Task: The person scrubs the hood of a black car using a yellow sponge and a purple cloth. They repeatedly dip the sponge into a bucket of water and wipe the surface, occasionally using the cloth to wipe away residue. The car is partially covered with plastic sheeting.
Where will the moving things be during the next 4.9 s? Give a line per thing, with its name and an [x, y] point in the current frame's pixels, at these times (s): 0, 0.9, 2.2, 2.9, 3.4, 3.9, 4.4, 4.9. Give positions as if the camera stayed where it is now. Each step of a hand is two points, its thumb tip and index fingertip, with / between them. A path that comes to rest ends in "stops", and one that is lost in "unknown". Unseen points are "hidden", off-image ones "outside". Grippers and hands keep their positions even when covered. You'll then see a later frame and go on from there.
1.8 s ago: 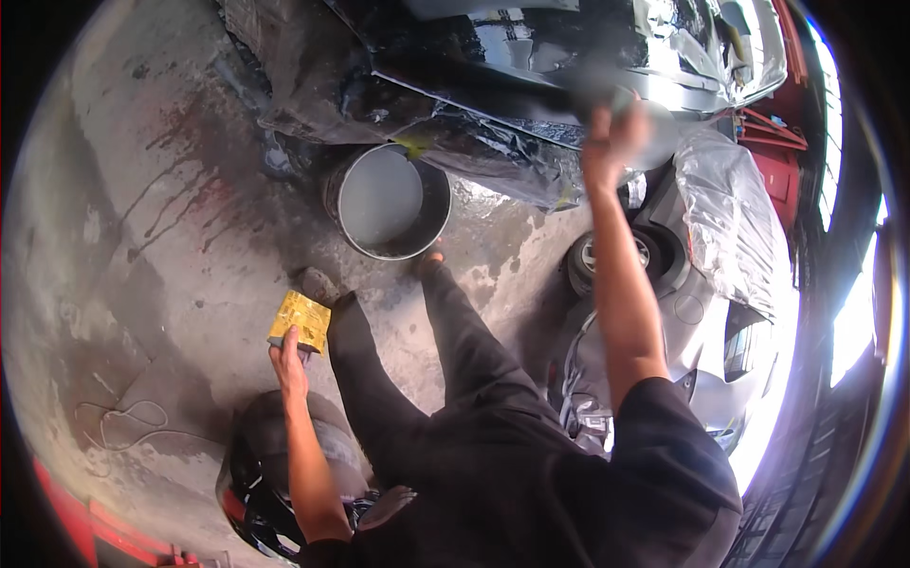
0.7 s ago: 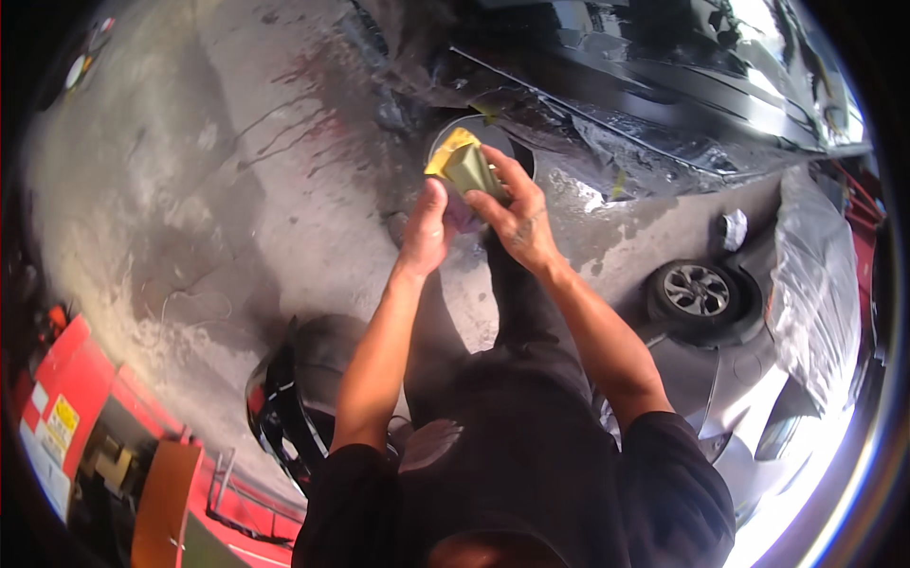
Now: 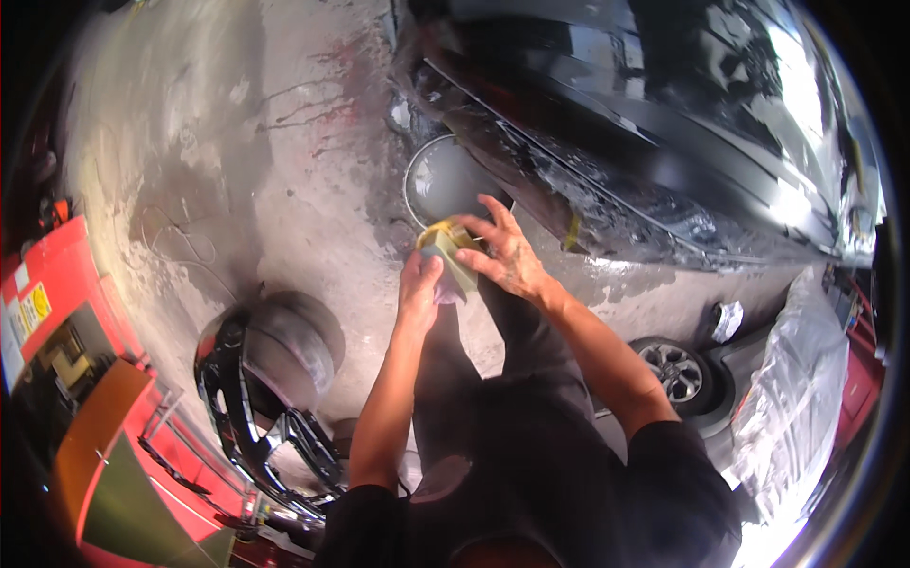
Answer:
yellow sandpaper sheet: [438, 234] hidden [469, 53] [452, 40] [434, 24] [444, 9] [453, 26] [463, 12]
purple cloth: [446, 290] hidden [423, 230] [407, 231] [408, 230] [429, 210] [443, 227] [438, 224]
left hand: [436, 251]/[443, 236] [456, 200]/[459, 200] [411, 213]/[409, 203] [401, 215]/[403, 207] [403, 215]/[406, 205] [433, 209]/[431, 193] [450, 232]/[446, 219] [443, 231]/[442, 219]
right hand: [461, 258]/[469, 209] [468, 209]/[468, 194] [512, 87]/[460, 59] [493, 70]/[435, 43] [479, 49]/[417, 29] [493, 33]/[424, 15] [492, 46]/[427, 29] [511, 44]/[440, 18]

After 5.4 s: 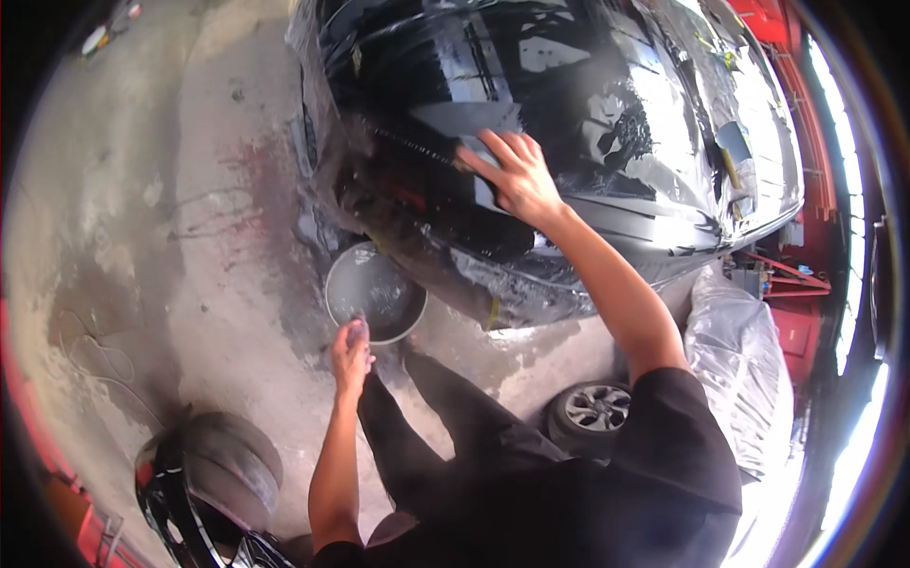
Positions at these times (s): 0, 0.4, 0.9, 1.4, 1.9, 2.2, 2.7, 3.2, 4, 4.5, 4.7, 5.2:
yellow sandpaper sheet: [475, 151] [469, 168] [553, 210] [572, 200] [189, 288] [187, 250] [204, 219] [180, 295] [182, 286] [195, 278] [210, 229] [311, 85]
pale green sponge block: hidden [473, 171] [558, 223] [712, 218] [704, 191] [632, 96] [399, 58] [710, 231] [678, 204] [373, 110] [355, 94] [712, 177]
purple cloth: [358, 332] [437, 278] [530, 272] [550, 237] [184, 327] [173, 284] [186, 253] [168, 324] [172, 314] [184, 306] [200, 262] [302, 106]
left hand: [364, 333]/[362, 323] [438, 260]/[427, 240] [542, 234]/[532, 223] [557, 190]/[554, 189] [172, 287]/[176, 290] [167, 250]/[169, 254] [180, 217]/[182, 223] [163, 287]/[166, 294] [165, 282]/[166, 289] [177, 275]/[181, 279] [194, 228]/[196, 231] [325, 95]/[309, 92]
right hand: [501, 179]/[461, 148] [479, 199]/[474, 155] [578, 253]/[574, 207] [707, 218]/[712, 216] [698, 188]/[704, 196] [621, 103]/[640, 102] [405, 81]/[422, 55] [698, 228]/[708, 231] [666, 205]/[680, 206] [368, 138]/[382, 103] [352, 125]/[368, 82] [703, 170]/[713, 187]

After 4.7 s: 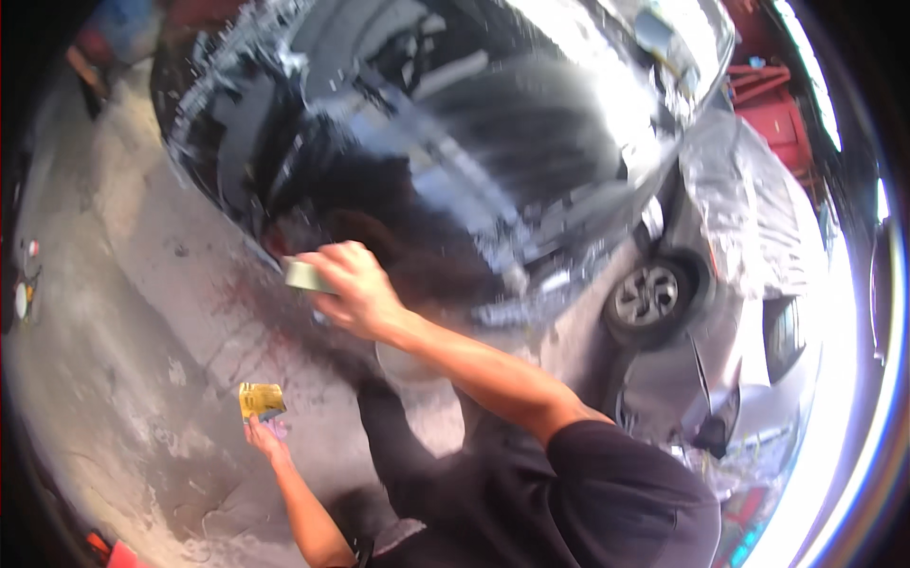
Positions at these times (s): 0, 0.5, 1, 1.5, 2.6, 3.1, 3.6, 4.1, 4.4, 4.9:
yellow sandpaper sheet: [262, 399] [247, 258] [254, 244] [254, 248] [250, 251] [264, 244] [284, 450] [286, 457] [267, 459] [327, 497]
pale green sponge block: [304, 274] [645, 71] [283, 55] [610, 17] outside [201, 179] outside [230, 144] [224, 278] [652, 68]
purple cloth: [276, 427] [258, 283] [253, 264] [253, 266] [249, 272] [260, 261] [252, 372] [257, 443] [261, 473] [272, 475]
left hand: [251, 410]/[252, 407] [266, 259]/[250, 262] [279, 249]/[258, 249] [275, 254]/[257, 253] [275, 257]/[257, 258] [284, 253]/[269, 252] [280, 452]/[276, 452] [283, 464]/[280, 463] [273, 469]/[265, 468] [321, 500]/[315, 500]
right hand: [323, 297]/[307, 260] [633, 69]/[649, 79] [300, 73]/[304, 52] [594, 13]/[610, 17] outside [219, 195]/[212, 176] [548, 8]/outside [248, 163]/[231, 135] [242, 277]/[223, 264] [628, 65]/[648, 74]

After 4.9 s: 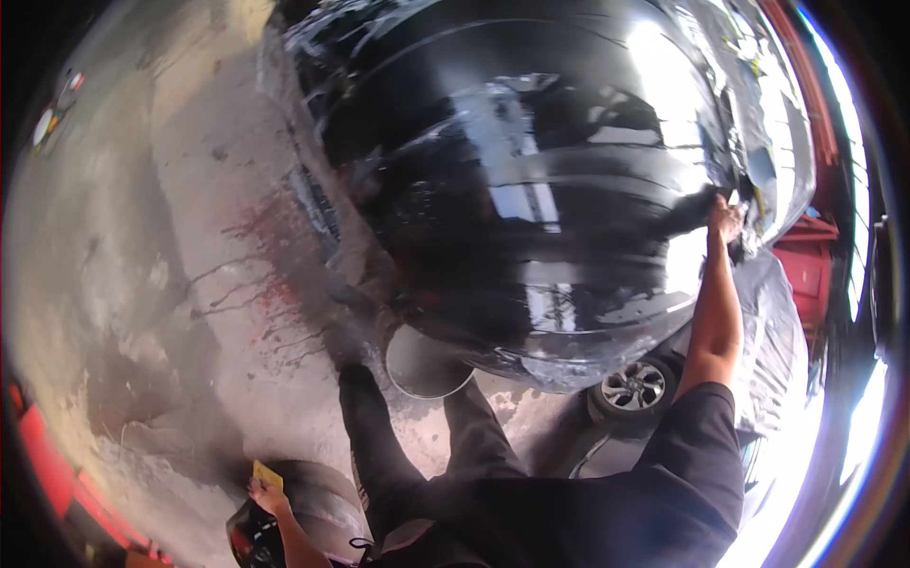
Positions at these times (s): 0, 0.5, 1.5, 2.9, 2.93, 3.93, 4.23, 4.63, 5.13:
yellow sandpaper sheet: [267, 476] [245, 436] [260, 445] [253, 446] [254, 447] [270, 383] [305, 355] [292, 318] [318, 325]
pale green sponge block: [731, 200] [341, 157] [460, 129] [643, 186] [651, 194] [343, 267] [310, 329] [308, 342] [334, 353]
purple cloth: [221, 436] [230, 440] hidden hidden hidden hidden [309, 397] [310, 387] [329, 404]
left hand: [261, 477]/[253, 474] [242, 445]/[232, 437] [253, 447]/[248, 443] [241, 448]/[243, 445] [244, 448]/[245, 446] [259, 393]/[264, 387] [290, 366]/[297, 351] [284, 355]/[300, 328] [305, 370]/[326, 340]
right hand: [714, 190]/[724, 203] [353, 176]/[351, 142] [454, 154]/[463, 123] [624, 198]/[643, 196] [624, 197]/[644, 196] [370, 276]/[343, 246] [310, 347]/[308, 307] [319, 361]/[305, 318] [355, 374]/[337, 325]

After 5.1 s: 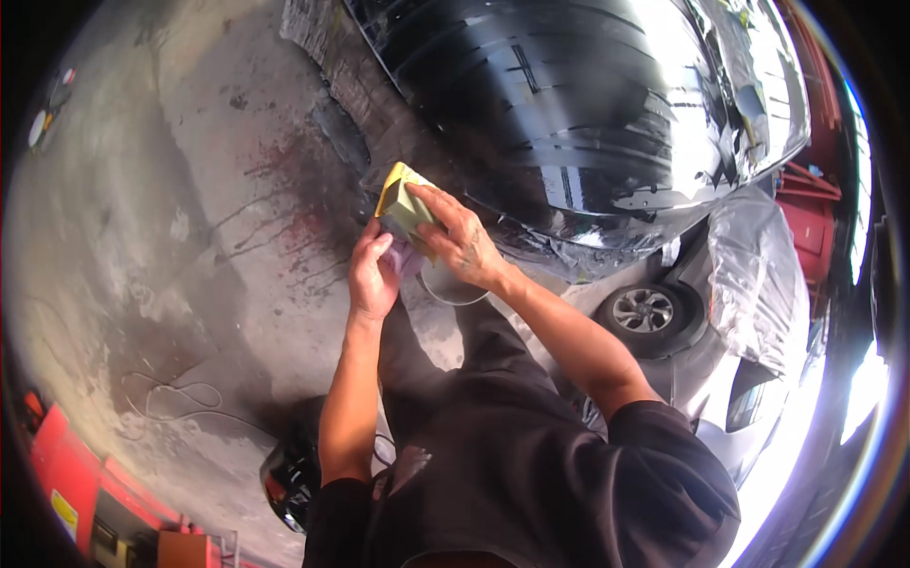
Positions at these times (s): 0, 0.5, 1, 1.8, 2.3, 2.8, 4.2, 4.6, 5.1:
grey water bucket: [456, 277] [456, 277] [456, 277] [456, 277] [456, 277] [459, 259] [457, 270] [462, 270] [450, 271]
yellow sandpaper sheet: [397, 186] [453, 200] [529, 228] [562, 220] [485, 295] [457, 273] [575, 310] [589, 336] [609, 334]
pale green sponge block: [409, 210] [454, 221] [531, 243] [562, 223] [486, 296] hidden [572, 310] [587, 336] [608, 335]
purple cloth: [402, 257] [439, 253] [420, 263] [401, 274] hidden hidden hidden hidden hidden
left hand: [384, 224]/[401, 202] [458, 243]/[446, 214] [531, 253]/[520, 229] [401, 263]/[396, 257] [464, 280]/[468, 275] [406, 264]/[407, 263] [459, 282]/[461, 289] [463, 272]/[462, 273] [463, 281]/[454, 284]
right hand: [426, 229]/[413, 185] [480, 250]/[466, 209] [536, 272]/[545, 217] [562, 247]/[559, 207] [486, 293]/[474, 286] [461, 279]/[456, 273] [575, 324]/[573, 303] [585, 340]/[588, 324] [607, 340]/[605, 324]

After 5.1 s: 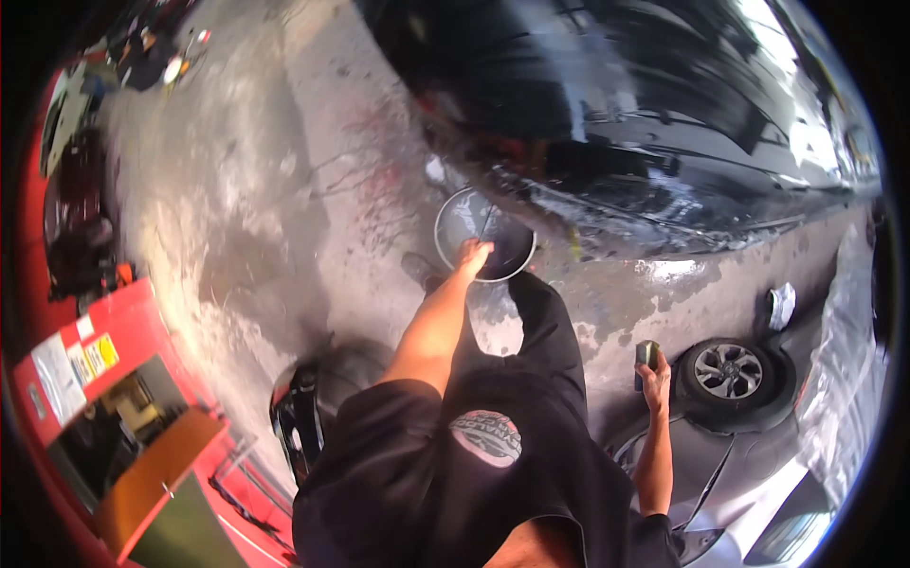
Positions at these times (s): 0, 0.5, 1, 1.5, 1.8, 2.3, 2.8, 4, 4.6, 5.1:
grey water bucket: [485, 234] [422, 257] [323, 249] [276, 224] [272, 184] [279, 82] outside outside stops
yellow sandpaper sheet: [647, 361] [597, 351] [510, 274] [400, 106] [349, 44] outside outside outside outside hidden
pale green sponge block: [646, 362] [596, 353] [508, 276] [398, 108] [348, 45] outside outside hidden hidden hidden
left hand: [490, 245]/[484, 248] [424, 257]/[425, 261] [321, 247]/[325, 256] [252, 232]/[250, 243] [249, 190]/[253, 196] [270, 78]/[270, 84] outside outside outside outside
right hand: [640, 367]/[647, 346] [589, 356]/[602, 334] [499, 277]/[510, 262] [397, 117]/[404, 103] [345, 56]/[349, 43] outside outside outside outside outside

